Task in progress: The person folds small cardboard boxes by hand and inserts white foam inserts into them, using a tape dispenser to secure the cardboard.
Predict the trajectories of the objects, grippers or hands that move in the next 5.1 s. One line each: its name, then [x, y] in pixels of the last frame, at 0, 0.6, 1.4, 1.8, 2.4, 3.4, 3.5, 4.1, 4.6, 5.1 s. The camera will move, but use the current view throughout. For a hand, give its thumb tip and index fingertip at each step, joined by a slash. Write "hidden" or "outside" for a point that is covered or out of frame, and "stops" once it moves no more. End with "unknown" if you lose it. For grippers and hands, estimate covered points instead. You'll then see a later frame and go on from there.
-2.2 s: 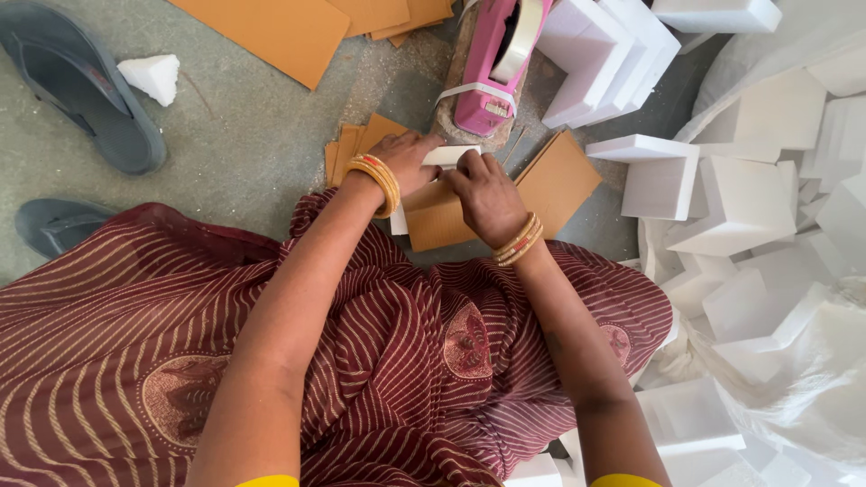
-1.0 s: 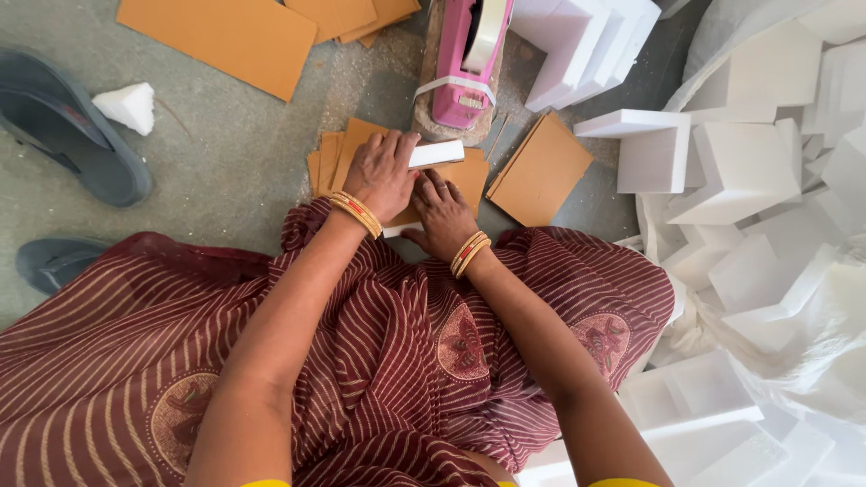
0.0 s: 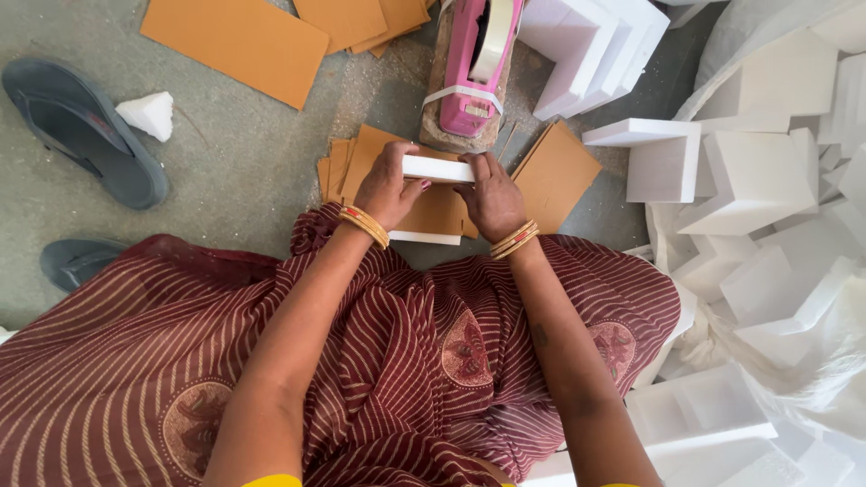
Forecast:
white foam corner with cardboard backing: [433, 187] [441, 186] [450, 183] [452, 187] [454, 186] [461, 207] [463, 209] [422, 155] [443, 180] [455, 185]
folded brown cardboard liner: [433, 211] [440, 210] [445, 205] [438, 214] [446, 211] [449, 224] [450, 226] [420, 169] [446, 211] [448, 211]
left hand: [428, 180]/[411, 146] [435, 183]/[431, 140] [436, 174]/[436, 147] [445, 179]/[442, 153] [426, 177]/[445, 150] [425, 194]/[444, 171] [426, 197]/[444, 175] [388, 186]/[365, 177] [433, 197]/[425, 173] [436, 183]/[436, 159]
right hand: [456, 187]/[466, 157] [458, 185]/[468, 156] [491, 96]/[484, 106] [458, 204]/[456, 200] [470, 187]/[501, 174] [468, 179]/[479, 137] [474, 178]/[481, 149] [460, 199]/[486, 157] [463, 185]/[459, 145] [495, 148]/[501, 123]

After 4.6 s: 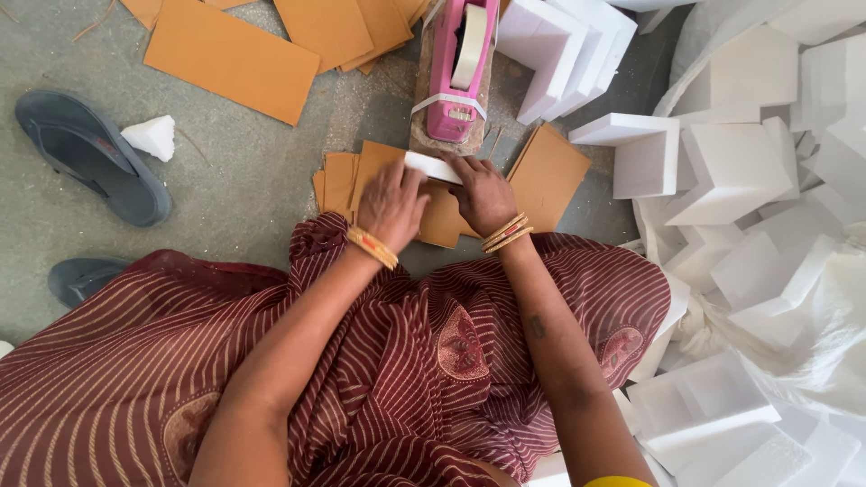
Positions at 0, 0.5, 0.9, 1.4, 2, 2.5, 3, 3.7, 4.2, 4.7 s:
white foam corner with cardboard backing: [433, 184] [445, 189] [445, 189] [441, 188] [445, 189] [442, 186] [451, 205] [437, 170] [439, 171] [456, 178]
folded brown cardboard liner: [438, 214] [440, 214] [438, 213] [427, 219] [439, 215] [440, 213] [442, 226] [442, 195] [444, 195] [459, 193]
left hand: [425, 202]/[416, 179] [427, 188]/[425, 164] [428, 185]/[427, 159] [428, 183]/[426, 160] [413, 179]/[426, 160] [411, 182]/[427, 160] [418, 199]/[432, 179] [431, 209]/[414, 151] [433, 179]/[435, 137] [434, 178]/[432, 141]
right hand: [453, 188]/[447, 149] [482, 150]/[486, 126] [465, 121]/[465, 130] [446, 190]/[443, 196] [485, 171]/[495, 152] [452, 141]/[475, 91] [460, 178]/[480, 142] [457, 201]/[469, 162] [456, 198]/[463, 156] [481, 86]/[480, 95]

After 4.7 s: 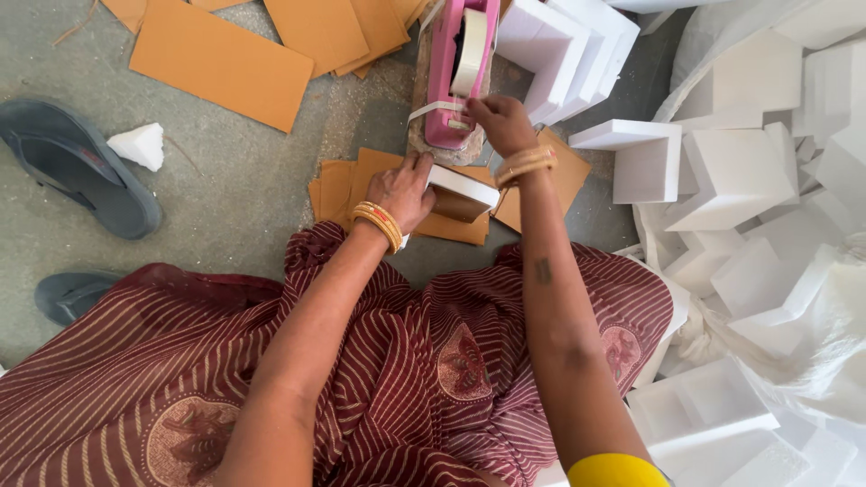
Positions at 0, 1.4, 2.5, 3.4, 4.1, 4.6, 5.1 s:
white foam corner with cardboard backing: [449, 192] [448, 190] [456, 219] [465, 222] [495, 288] hidden hidden
white foam corner piece: [639, 156] [639, 156] [639, 156] [639, 156] [639, 156] [639, 156] [663, 165]
left hand: [427, 192]/[424, 154] [424, 194]/[420, 155] [433, 219]/[439, 194] [438, 277]/[425, 210] [408, 226]/[391, 219] [391, 231]/[381, 203] [394, 231]/[378, 201]
right hand: [472, 100]/[472, 109] [497, 170]/[514, 140] [460, 192]/[482, 149] [499, 194]/[486, 187] [523, 261]/[508, 240] outside [666, 194]/[723, 171]

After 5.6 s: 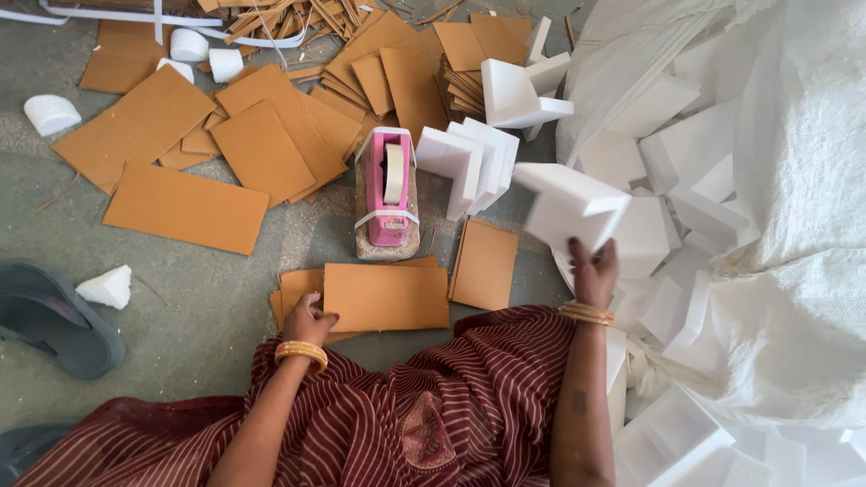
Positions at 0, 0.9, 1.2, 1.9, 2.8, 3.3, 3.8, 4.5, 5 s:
white foam corner piece: [571, 207] [412, 278] [428, 256] [465, 222] [413, 265] [378, 282] [384, 284] [368, 266] [364, 282]
long brown cardboard sheet: [386, 296] [260, 300] [259, 301] [259, 313] [268, 301] [269, 294] [323, 263] [368, 236] hidden
left hand: [336, 317]/[318, 298] [296, 298]/[292, 282] [294, 295]/[288, 282] [296, 287]/[298, 283] [307, 297]/[301, 272] [306, 297]/[303, 278] [366, 294]/[341, 274] [339, 304]/[321, 284] [339, 274]/[334, 255]
right hand: [570, 239]/[583, 237] [447, 265]/[451, 253] [461, 254]/[463, 247] [486, 237]/[480, 227] [446, 252]/[444, 243] [406, 260]/[408, 247] [408, 270]/[416, 254] [396, 281]/[403, 253] [383, 299]/[394, 281]

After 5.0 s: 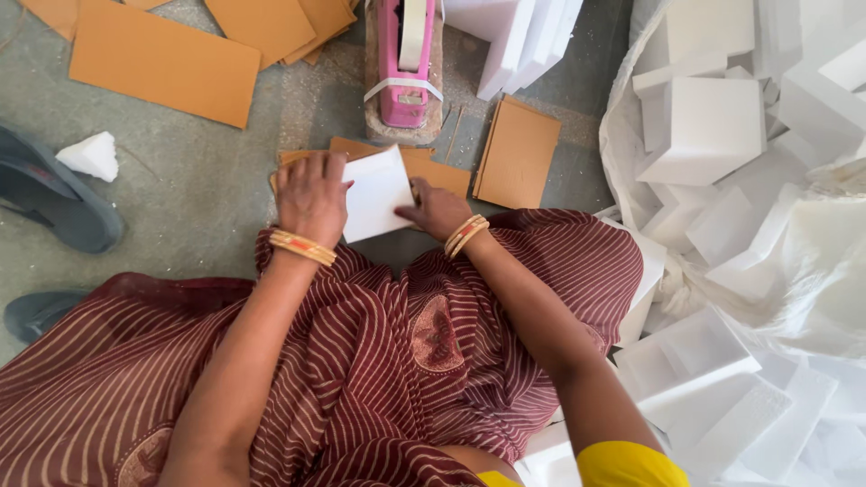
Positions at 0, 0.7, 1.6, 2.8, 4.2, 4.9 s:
white foam corner piece: [375, 193] [372, 191] [362, 184] [377, 200] [384, 180] [393, 181]
folded brown cardboard liner: [518, 153] [504, 147] [331, 229] [356, 230] [366, 207] [368, 209]
left hand: [345, 183]/[338, 161] [344, 175]/[341, 151] [356, 178]/[354, 156] [365, 195]/[369, 166] [368, 172]/[359, 152] [365, 174]/[369, 153]
right hand: [398, 211]/[412, 189] [508, 169]/[534, 106] [397, 198]/[390, 185] [382, 197]/[389, 155] [397, 175]/[402, 142] [405, 182]/[404, 186]

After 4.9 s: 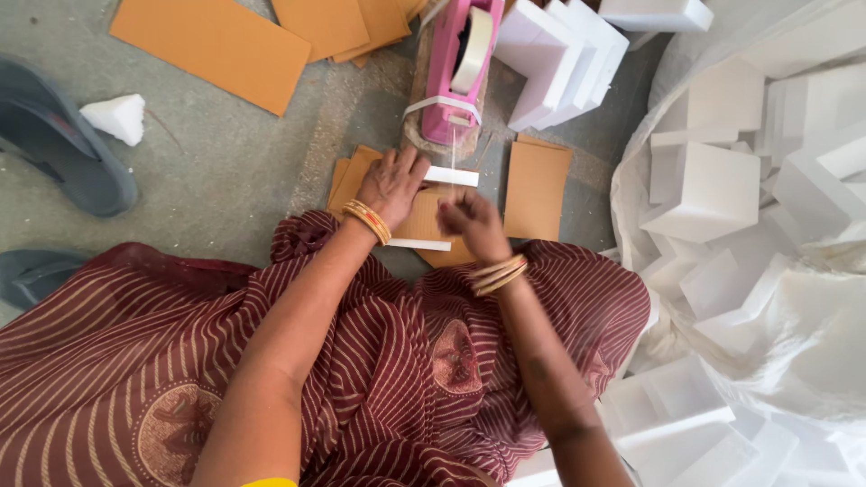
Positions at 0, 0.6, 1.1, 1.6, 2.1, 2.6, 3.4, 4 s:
white foam corner piece: [433, 195] [432, 200] [433, 195] [434, 205] [419, 197] [414, 194] [421, 191] [432, 187]
folded brown cardboard liner: [424, 216] [423, 222] [427, 218] [427, 221] [423, 208] [405, 208] [412, 219] [415, 220]
left hand: [407, 183]/[416, 164] [421, 187]/[421, 168] [398, 188]/[419, 166] [401, 195]/[421, 170] [388, 186]/[381, 166] [413, 254]/[389, 248] [396, 182]/[405, 156] [412, 179]/[416, 154]
right hand: [448, 198]/[445, 202] [441, 202]/[469, 203] [453, 146]/[475, 101] [448, 181]/[450, 147] [457, 174]/[458, 171] [446, 200]/[456, 138] [467, 95]/[464, 113] [432, 199]/[431, 199]

